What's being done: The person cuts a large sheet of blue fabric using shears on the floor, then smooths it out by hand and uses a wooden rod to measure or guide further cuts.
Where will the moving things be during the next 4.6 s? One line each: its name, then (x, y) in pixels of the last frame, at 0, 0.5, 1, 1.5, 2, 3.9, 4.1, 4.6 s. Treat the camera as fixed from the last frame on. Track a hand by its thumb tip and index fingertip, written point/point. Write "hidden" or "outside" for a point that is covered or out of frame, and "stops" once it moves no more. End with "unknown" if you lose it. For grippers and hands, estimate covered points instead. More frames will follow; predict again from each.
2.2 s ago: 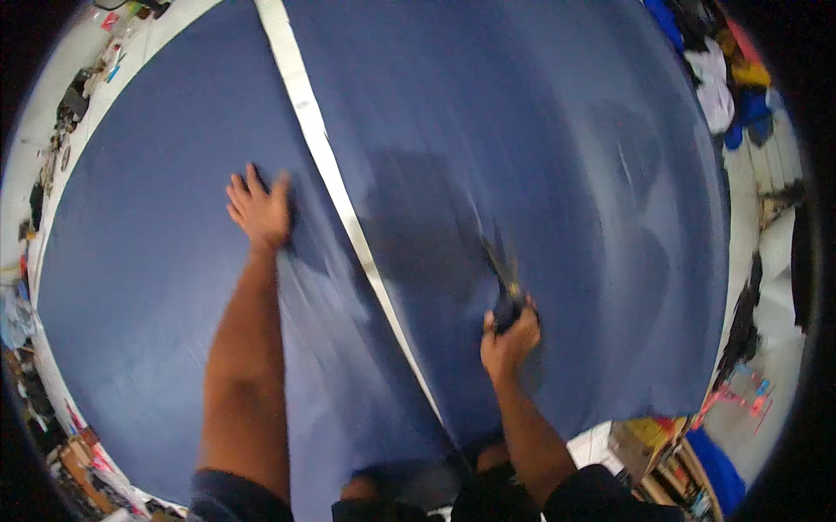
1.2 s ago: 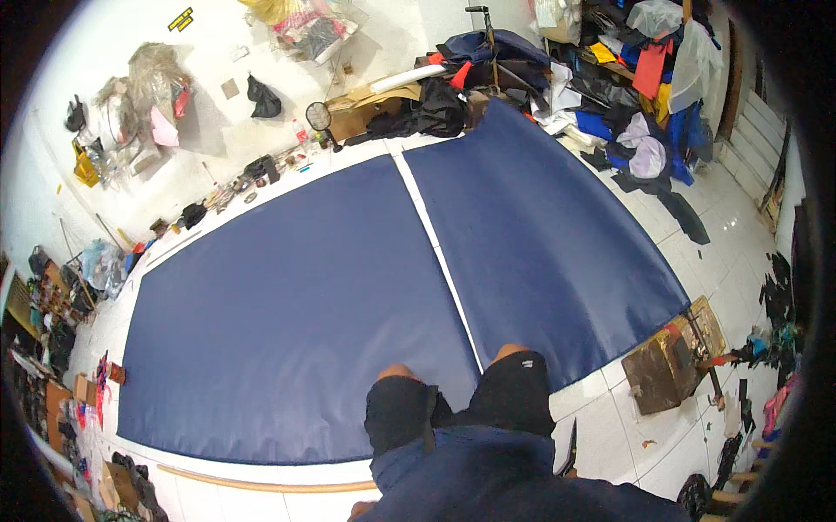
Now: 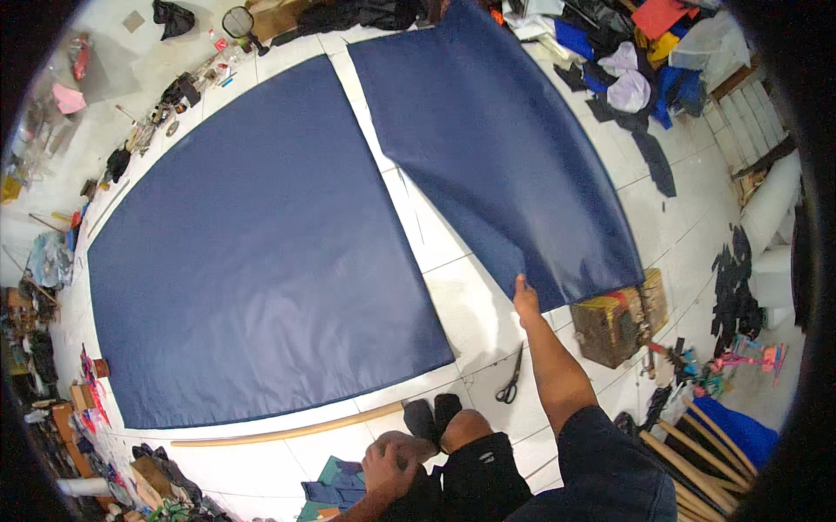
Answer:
long blue fabric sheet: (503, 163) (524, 101) (497, 64) (478, 64) (388, 110) (89, 261) (84, 286) (84, 321)
left hand: (413, 464)/(395, 445) (474, 197)/(463, 222) (519, 103)/(505, 99) (357, 3)/(361, 16) (206, 77)/(211, 79) (57, 265)/(60, 264) (55, 278)/(58, 277) (51, 297)/(55, 295)
right hand: (512, 276)/(510, 287) (622, 234)/(611, 225) (610, 156)/(617, 138) (550, 262)/(552, 233) (245, 355)/(256, 343) (91, 397)/(98, 399) (84, 398)/(90, 400) (75, 403)/(80, 404)

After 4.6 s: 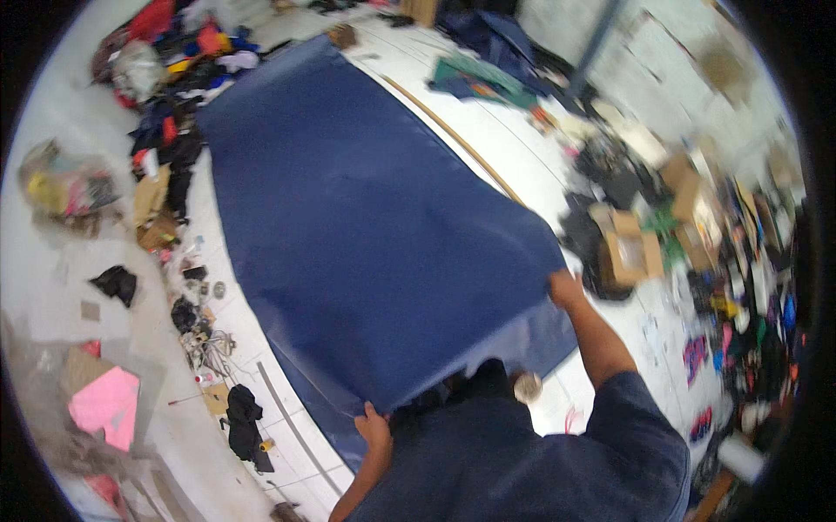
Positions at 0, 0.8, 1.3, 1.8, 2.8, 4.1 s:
long blue fabric sheet: (366, 222) (400, 278) (445, 303) (434, 324) (443, 356) (457, 343)
left hand: (367, 401)/(367, 403) (408, 455)/(409, 456) (458, 473)/(456, 470) (472, 498)/(467, 496) (384, 455)/(380, 448) (415, 443)/(416, 442)
right hand: (556, 287)/(550, 279) (589, 321)/(584, 310) (593, 363)/(588, 358) (565, 367)/(562, 362) (577, 324)/(575, 317) (564, 343)/(563, 333)

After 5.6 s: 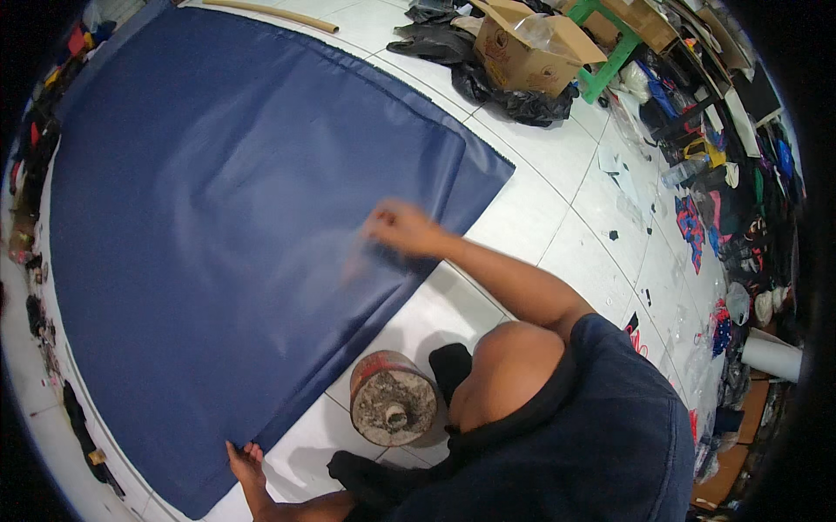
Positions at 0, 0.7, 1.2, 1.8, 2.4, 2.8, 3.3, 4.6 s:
long blue fabric sheet: (248, 222) (256, 204) (267, 203) (278, 211) (277, 206) (276, 209) (277, 250) (207, 291)
left hand: (224, 441)/(242, 441) (249, 446)/(254, 454) (255, 444)/(263, 454) (255, 441)/(266, 453) (256, 442)/(267, 454) (256, 440)/(267, 452) (259, 440)/(271, 454) (209, 478)/(205, 493)
right hand: (377, 235)/(384, 227) (482, 163)/(498, 163) (503, 164)/(512, 166) (505, 164)/(510, 163) (507, 169)/(512, 168) (510, 169)/(513, 170) (505, 165)/(513, 160) (425, 304)/(407, 287)

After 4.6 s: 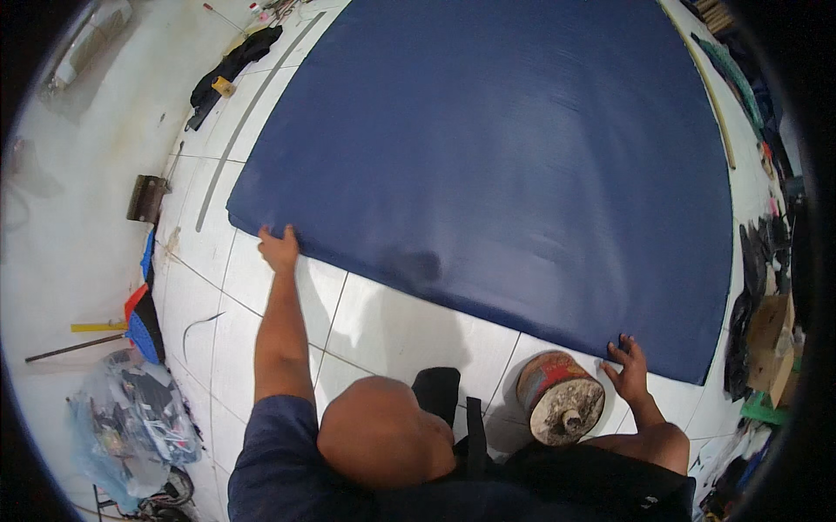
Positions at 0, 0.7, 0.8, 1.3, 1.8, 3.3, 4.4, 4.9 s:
long blue fabric sheet: (503, 150) (458, 159) (458, 161) (510, 23) stops
red concrete-filled can: (560, 398) (560, 398) (560, 398) (560, 398) (560, 398) (620, 305) hidden hidden
left hand: (289, 227)/(263, 228) (250, 224)/(236, 214) (251, 228)/(238, 220) (394, 259)/(399, 239) (437, 305)/(445, 287) (513, 324)/(501, 309) unknown
right hand: (605, 369)/(612, 347) (610, 371)/(616, 350) (610, 370)/(616, 349) (611, 367)/(615, 347) (603, 361)/(609, 346) (618, 351)/(622, 318) unknown

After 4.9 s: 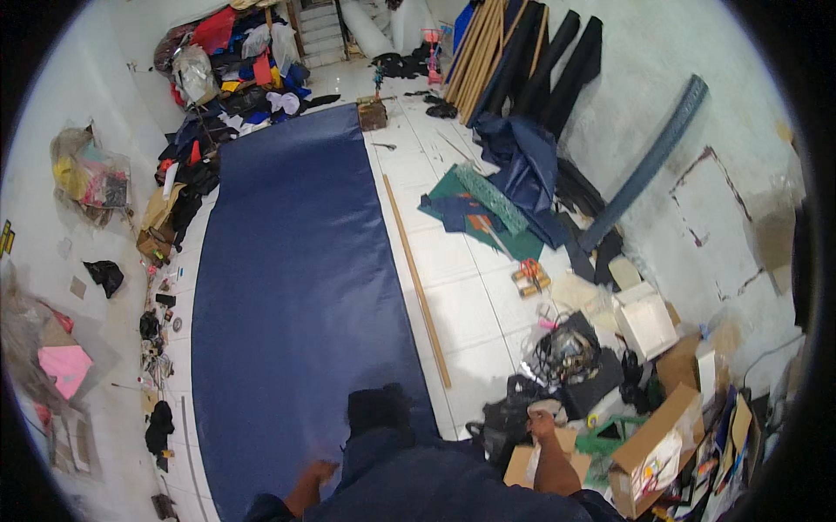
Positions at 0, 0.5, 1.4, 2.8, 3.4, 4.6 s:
long blue fabric sheet: (298, 281) (298, 281) (298, 281) (322, 161) (313, 174) (339, 188)
left hand: (334, 462)/(332, 462) (330, 292)/(324, 297) (382, 223)/(381, 230) (382, 161)/(380, 165) (370, 173)/(369, 176) (378, 212)/(373, 220)
right hand: (528, 411)/(528, 418) (491, 350)/(492, 357) (470, 131)/(473, 135) (363, 146)/(366, 145) (330, 145)/(332, 147) (358, 153)/(360, 152)

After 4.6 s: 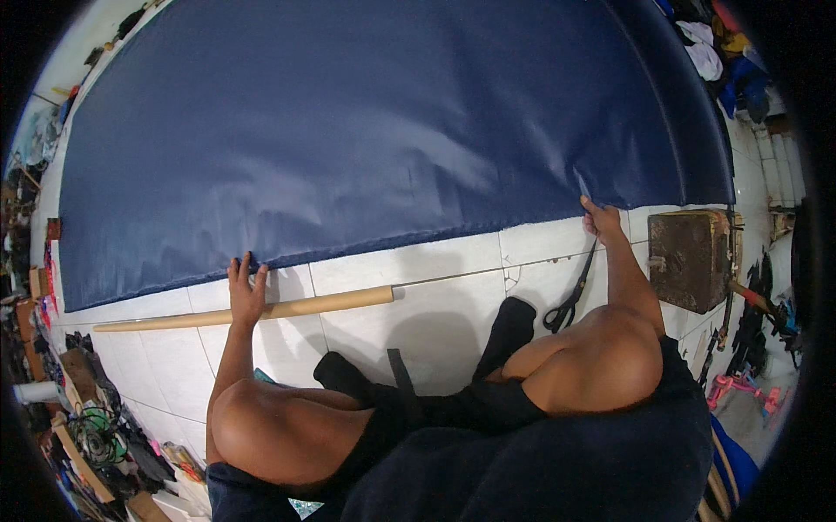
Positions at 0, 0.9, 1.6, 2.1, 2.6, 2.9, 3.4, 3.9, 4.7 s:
long blue fabric sheet: (379, 130) (238, 139) stops
long tan rod: (261, 312) (261, 312) (262, 300) (252, 232) (265, 203) (276, 88) (476, 18) (332, 27) (381, 12)
left hand: (262, 272)/(243, 257) (249, 274)/(231, 270) (229, 309)/(228, 322) (233, 257)/(233, 266) (243, 260)/(217, 263) (244, 261)/(217, 263) (241, 262)/(216, 264) (233, 227)/(204, 231) (234, 231)/(204, 231)
right hand: (579, 197)/(586, 207) (492, 243)/(495, 203) (371, 284)/(355, 248) (365, 224)/(349, 200) (368, 196)/(359, 173) (400, 136)/(404, 119) (534, 134)/(541, 139) (399, 110)/(402, 82) (424, 82)/(430, 61)

